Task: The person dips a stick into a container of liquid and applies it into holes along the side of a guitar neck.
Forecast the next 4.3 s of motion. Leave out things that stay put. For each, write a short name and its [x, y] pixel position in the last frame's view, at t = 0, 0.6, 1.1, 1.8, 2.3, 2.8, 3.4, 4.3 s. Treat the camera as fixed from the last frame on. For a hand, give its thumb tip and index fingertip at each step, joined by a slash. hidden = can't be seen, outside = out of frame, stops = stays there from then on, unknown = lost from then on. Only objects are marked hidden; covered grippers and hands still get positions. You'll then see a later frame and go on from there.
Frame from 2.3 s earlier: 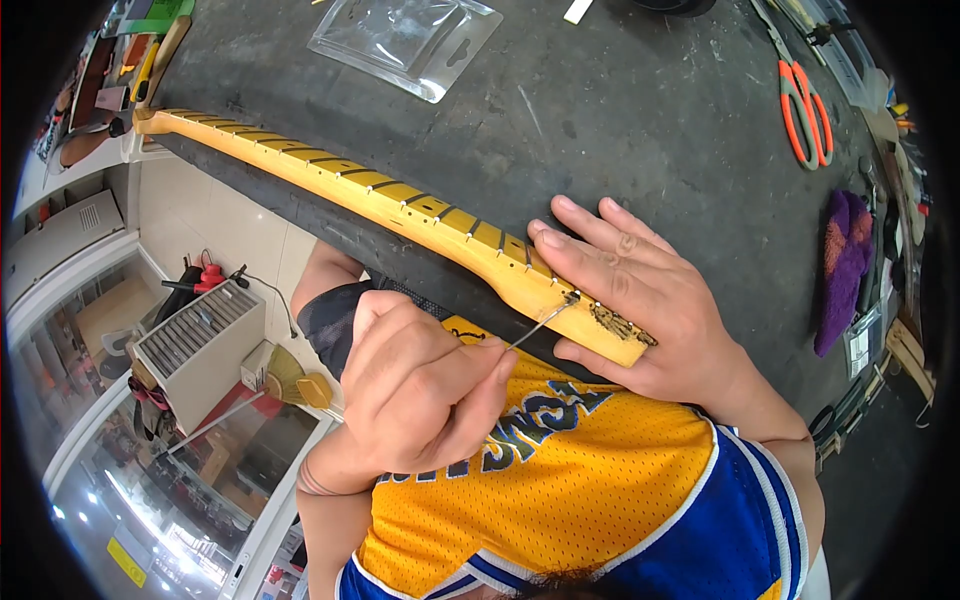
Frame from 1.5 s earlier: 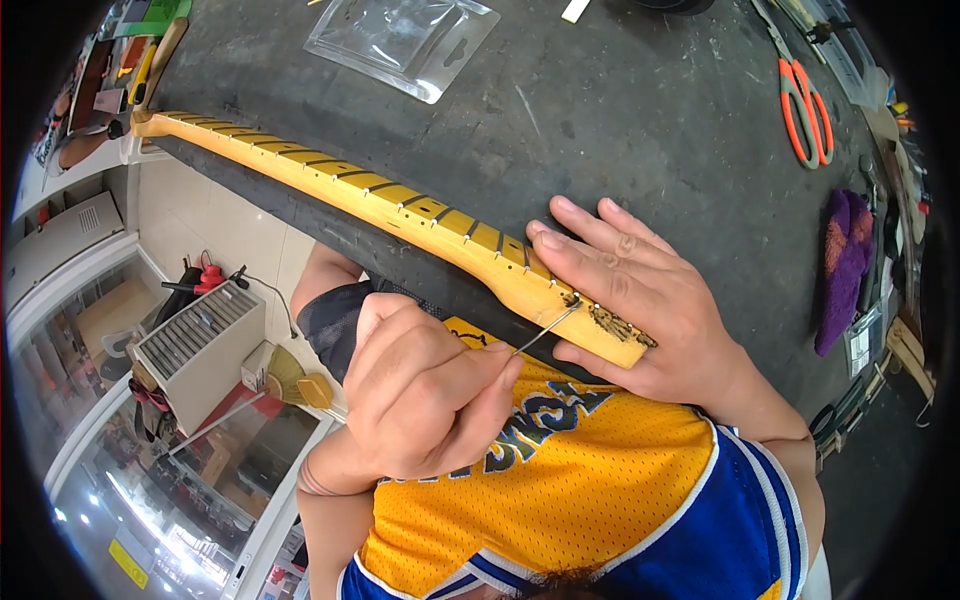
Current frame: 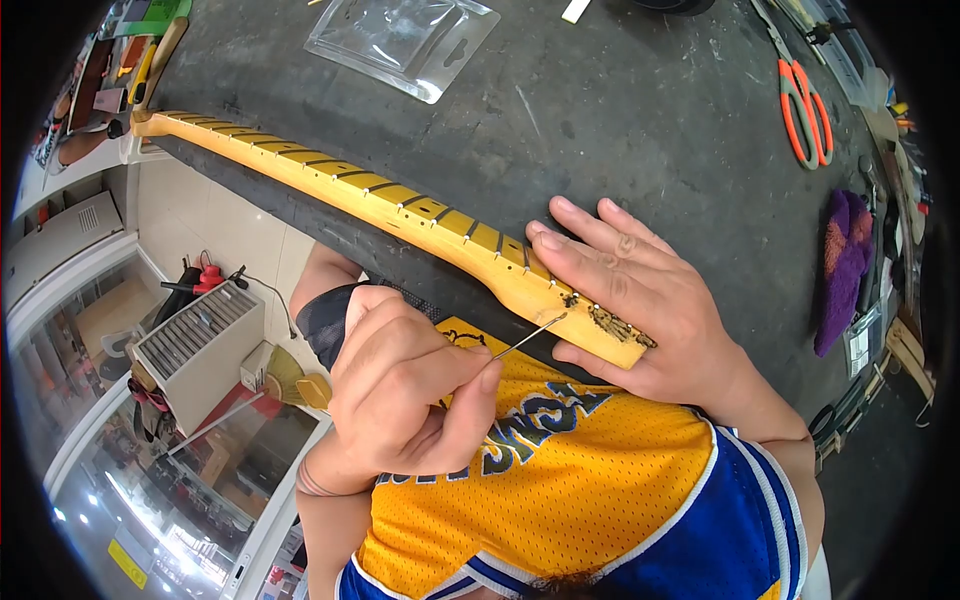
thin metal applicator stick: [523, 340] [537, 331] [539, 332] [531, 339] [538, 333] [535, 334] outside outside
left hand: [488, 355]/[484, 352] [497, 351]/[495, 349] [499, 354]/[500, 350] [496, 355]/[494, 350] [494, 351]/[492, 351] [489, 347]/[490, 342] outside outside

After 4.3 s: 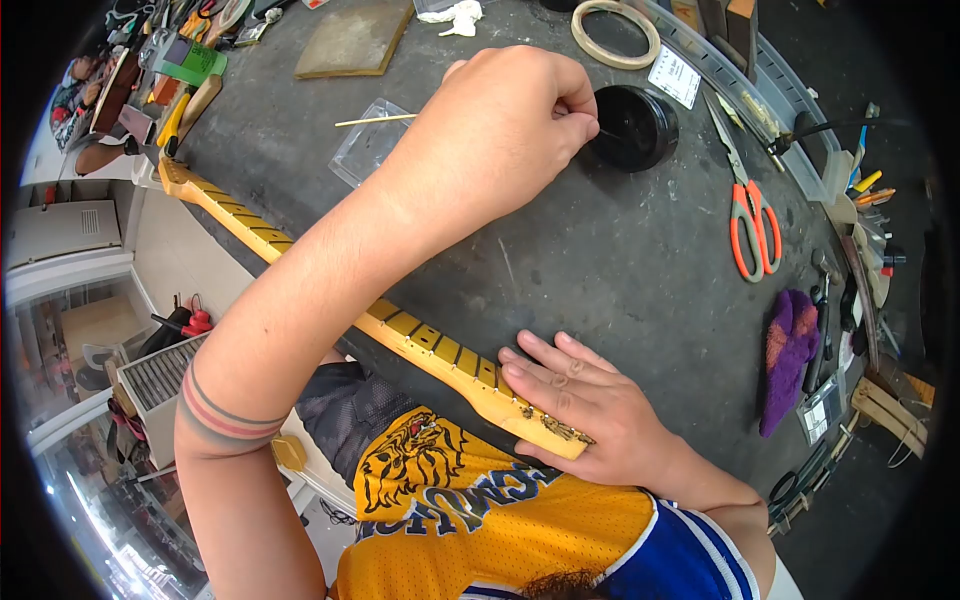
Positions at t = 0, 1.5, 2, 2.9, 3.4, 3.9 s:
thin metal applicator stick: [605, 132] [464, 413] [466, 412] [465, 419] [476, 426] [483, 427]
left hand: [585, 119]/[570, 109] [441, 419]/[436, 412] [444, 416]/[438, 409] [433, 425]/[430, 422] [442, 443]/[448, 445] [447, 439]/[458, 448]

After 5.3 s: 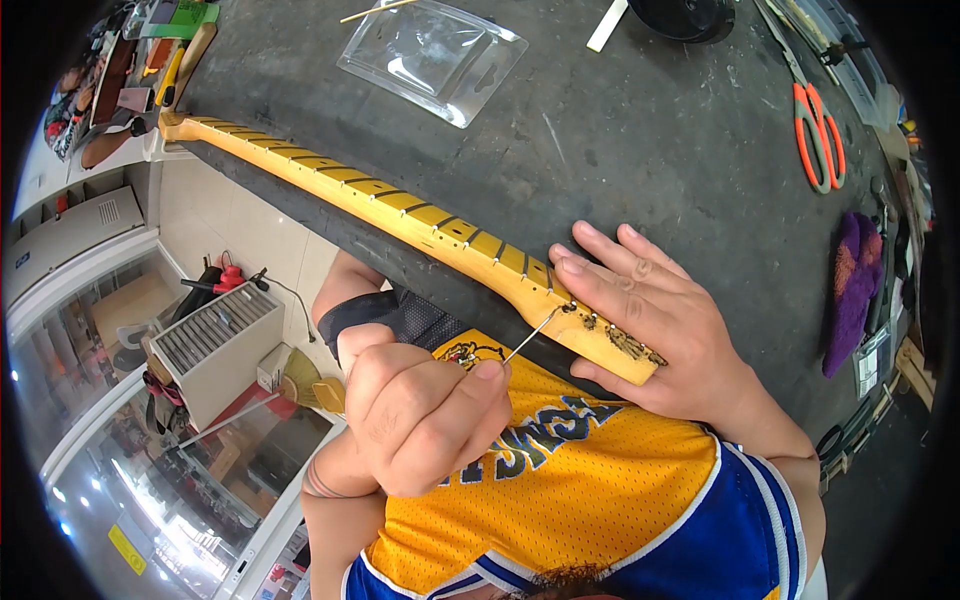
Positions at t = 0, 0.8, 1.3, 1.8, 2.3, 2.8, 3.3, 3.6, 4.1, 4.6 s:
thin metal applicator stick: [526, 340] [542, 346] [537, 344] [543, 347] [531, 342] [530, 139] [593, 49] [617, 16] outside [577, 64]
left hand: [484, 361]/[501, 372] [491, 366]/[510, 377] [489, 364]/[509, 373] [493, 367]/[512, 375] [489, 365]/[504, 372] [468, 171]/[475, 165] outside outside outside [539, 83]/[515, 68]

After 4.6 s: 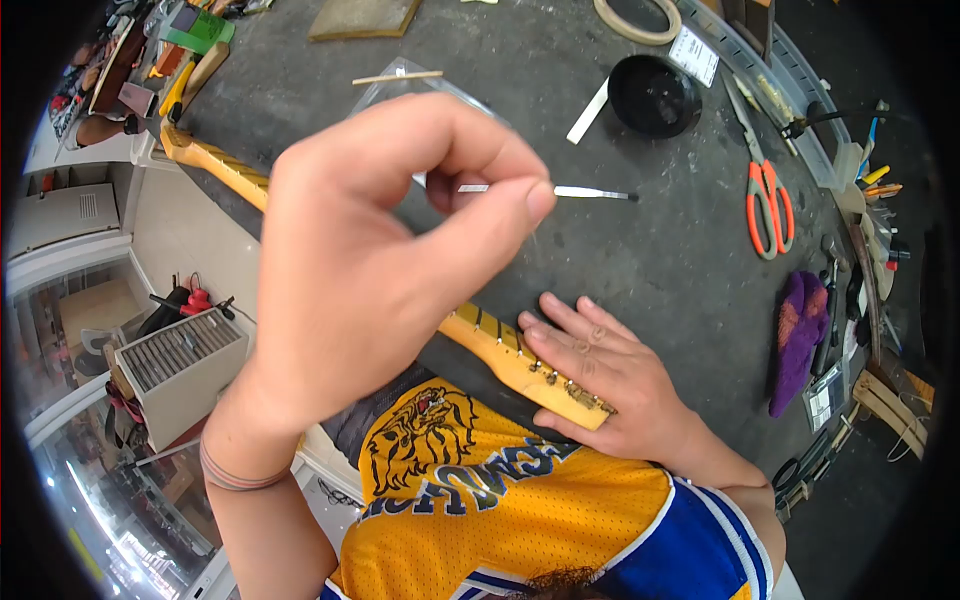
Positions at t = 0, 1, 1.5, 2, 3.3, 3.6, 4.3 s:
thin metal applicator stick: [561, 190] [470, 371] [472, 370] [473, 370] [455, 361] stops
left hand: [531, 204]/[514, 189] [443, 388]/[431, 379] [445, 386]/[434, 378] [444, 385]/[434, 377] [428, 377]/[416, 371] stops

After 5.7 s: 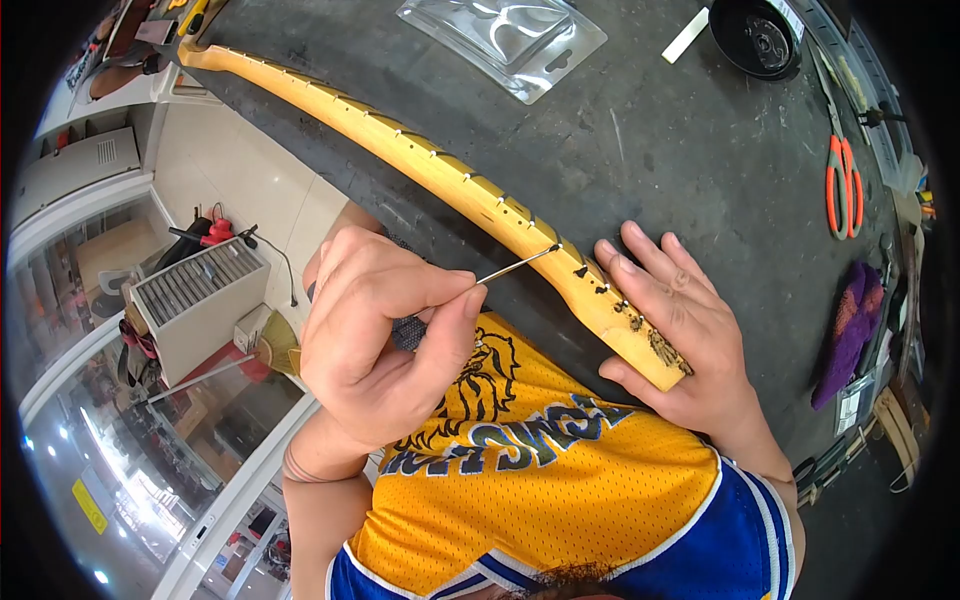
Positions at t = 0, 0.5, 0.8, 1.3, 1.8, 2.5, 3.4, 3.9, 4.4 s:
thin metal applicator stick: [501, 271] [503, 274] [505, 275] [505, 282] [500, 279] [495, 284] [543, 317] [554, 317] [571, 333]
left hand: [462, 286]/[454, 281] [462, 290]/[457, 285] [466, 290]/[463, 282] [465, 299]/[461, 289] [463, 296]/[457, 292] [461, 301]/[454, 295] [494, 333]/[507, 339] [506, 339]/[523, 345] [520, 353]/[543, 360]

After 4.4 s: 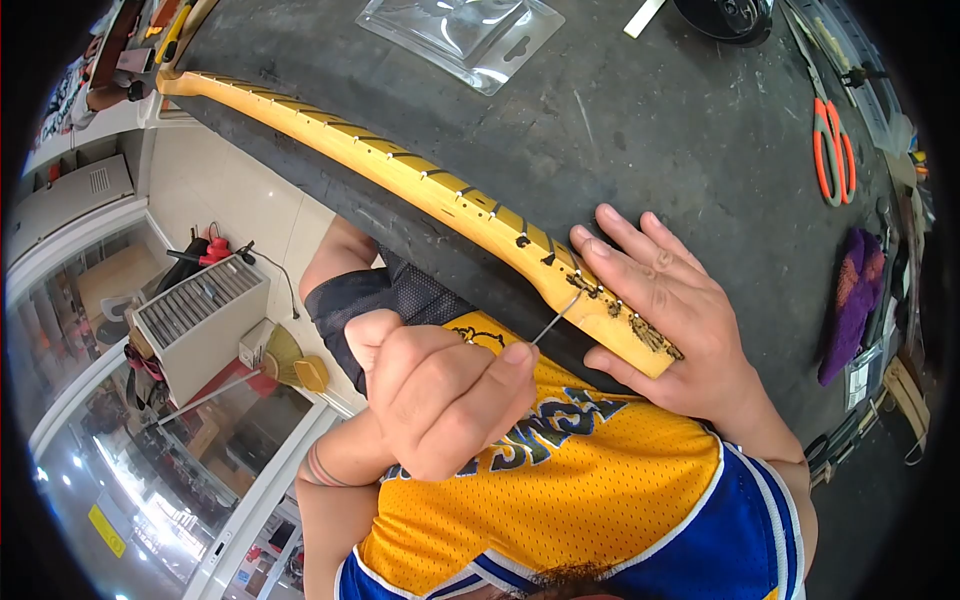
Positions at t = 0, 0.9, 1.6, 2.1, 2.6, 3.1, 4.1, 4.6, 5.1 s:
thin metal applicator stick: [550, 322] [556, 322] [544, 317] [555, 318] [550, 330] [574, 342] [520, 301] [509, 297] [517, 302]
left hand: [503, 347]/[519, 352] [507, 349]/[528, 353] [493, 334]/[506, 338] [493, 333]/[517, 337] [483, 351]/[515, 355] [509, 347]/[532, 357] [491, 324]/[479, 313] stops

